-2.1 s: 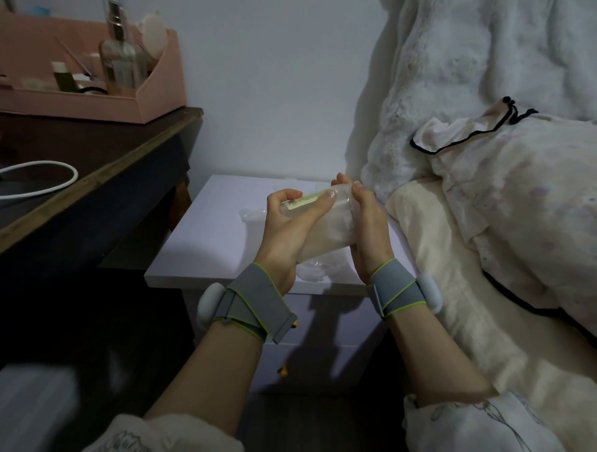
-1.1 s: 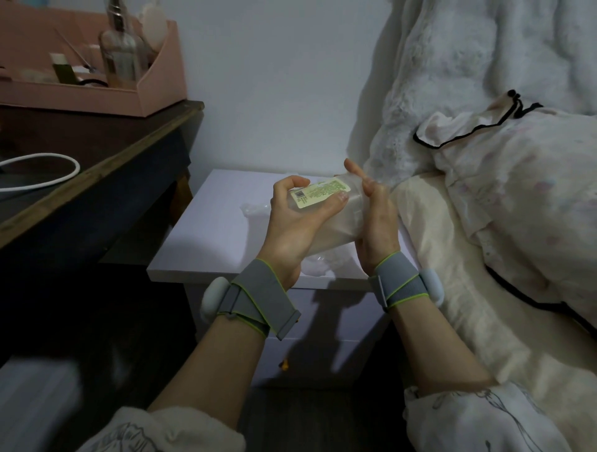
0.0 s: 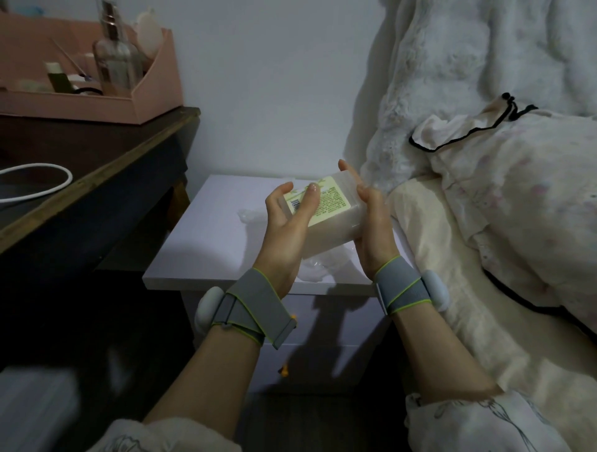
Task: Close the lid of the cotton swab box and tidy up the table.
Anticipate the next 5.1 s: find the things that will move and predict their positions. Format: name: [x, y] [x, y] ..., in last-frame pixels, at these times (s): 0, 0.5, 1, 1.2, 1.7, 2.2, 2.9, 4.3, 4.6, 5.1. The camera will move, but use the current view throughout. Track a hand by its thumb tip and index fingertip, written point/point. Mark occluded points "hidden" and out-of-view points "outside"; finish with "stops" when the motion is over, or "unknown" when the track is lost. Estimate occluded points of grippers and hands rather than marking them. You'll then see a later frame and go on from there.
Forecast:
left hand: [311, 182]/[300, 176] [333, 201]/[308, 182] [333, 189]/[308, 180] [338, 196]/[308, 176] [344, 204]/[316, 177] [351, 217]/[316, 179] [344, 202]/[312, 182] [353, 218]/[312, 188] [347, 210]/[316, 188] [336, 198]/[308, 190]
right hand: [353, 186]/[331, 162] [357, 174]/[331, 158] [357, 185]/[332, 166] [353, 173]/[328, 166] [358, 179]/[333, 163] [359, 189]/[338, 162] [357, 195]/[335, 181] [358, 196]/[336, 182] [359, 193]/[334, 178] [354, 187]/[327, 172]

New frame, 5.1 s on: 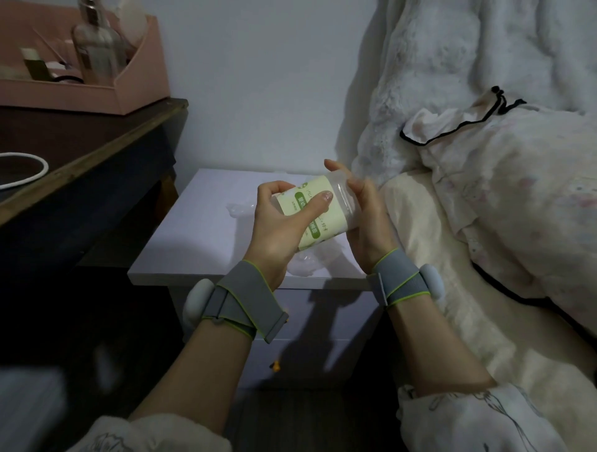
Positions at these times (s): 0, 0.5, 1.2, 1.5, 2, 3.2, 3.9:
left hand: [326, 191]/[298, 183] [327, 188]/[299, 179] [327, 189]/[298, 175] [327, 190]/[298, 175] [328, 190]/[298, 174] [330, 206]/[288, 184] [329, 199]/[288, 179]
right hand: [344, 180]/[316, 164] [341, 169]/[321, 160] [345, 170]/[328, 160] [345, 172]/[325, 169] [347, 170]/[330, 159] [338, 181]/[315, 183] [343, 165]/[299, 191]

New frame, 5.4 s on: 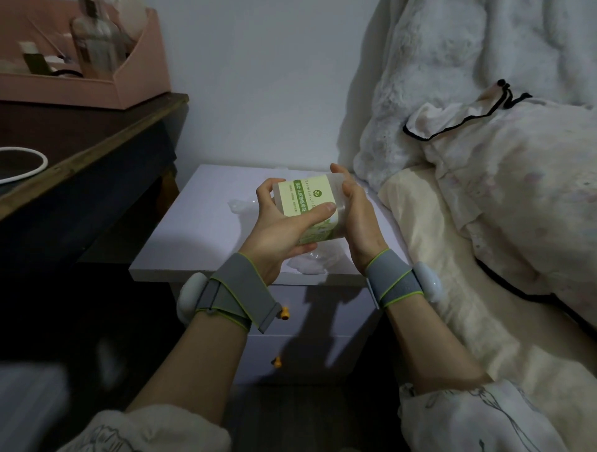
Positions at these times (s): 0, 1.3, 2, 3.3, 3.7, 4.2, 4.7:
clear cotton swab box with green label: [312, 208] [314, 209] [324, 202] [204, 148] [224, 168] stops
left hand: [330, 203]/[290, 178] [325, 185]/[295, 162] [326, 186]/[301, 177] [229, 159]/[186, 146] [244, 179]/[206, 167] [271, 179]/[251, 164] [312, 237]/[298, 222]
right hand: [341, 182]/[323, 162] [341, 172]/[319, 158] [354, 170]/[324, 156] [266, 142]/[253, 135] [271, 181]/[275, 181] [320, 186]/[310, 170] [313, 259]/[315, 221]

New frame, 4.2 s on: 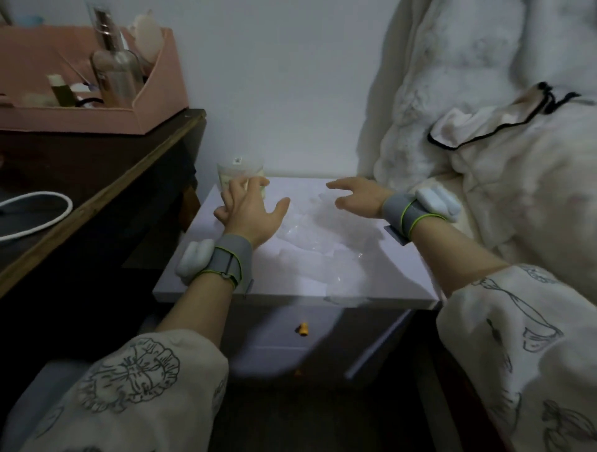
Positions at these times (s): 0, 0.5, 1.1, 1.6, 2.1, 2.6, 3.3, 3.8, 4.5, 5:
clear plastic wrapping: [328, 250] [328, 250] [329, 218] [321, 200] [327, 197] [317, 219] outside outside outside outside
left hand: [285, 197]/[265, 181] [328, 255]/[314, 237] [319, 235]/[293, 188] [327, 222]/[304, 209] [326, 207]/[317, 197] [294, 220]/[298, 212] outside outside outside outside
right hand: [336, 202]/[325, 183] [329, 277]/[331, 235] [352, 226]/[349, 228] [341, 196]/[344, 205] [336, 193]/[344, 165] [327, 208]/[340, 210] outside outside outside outside

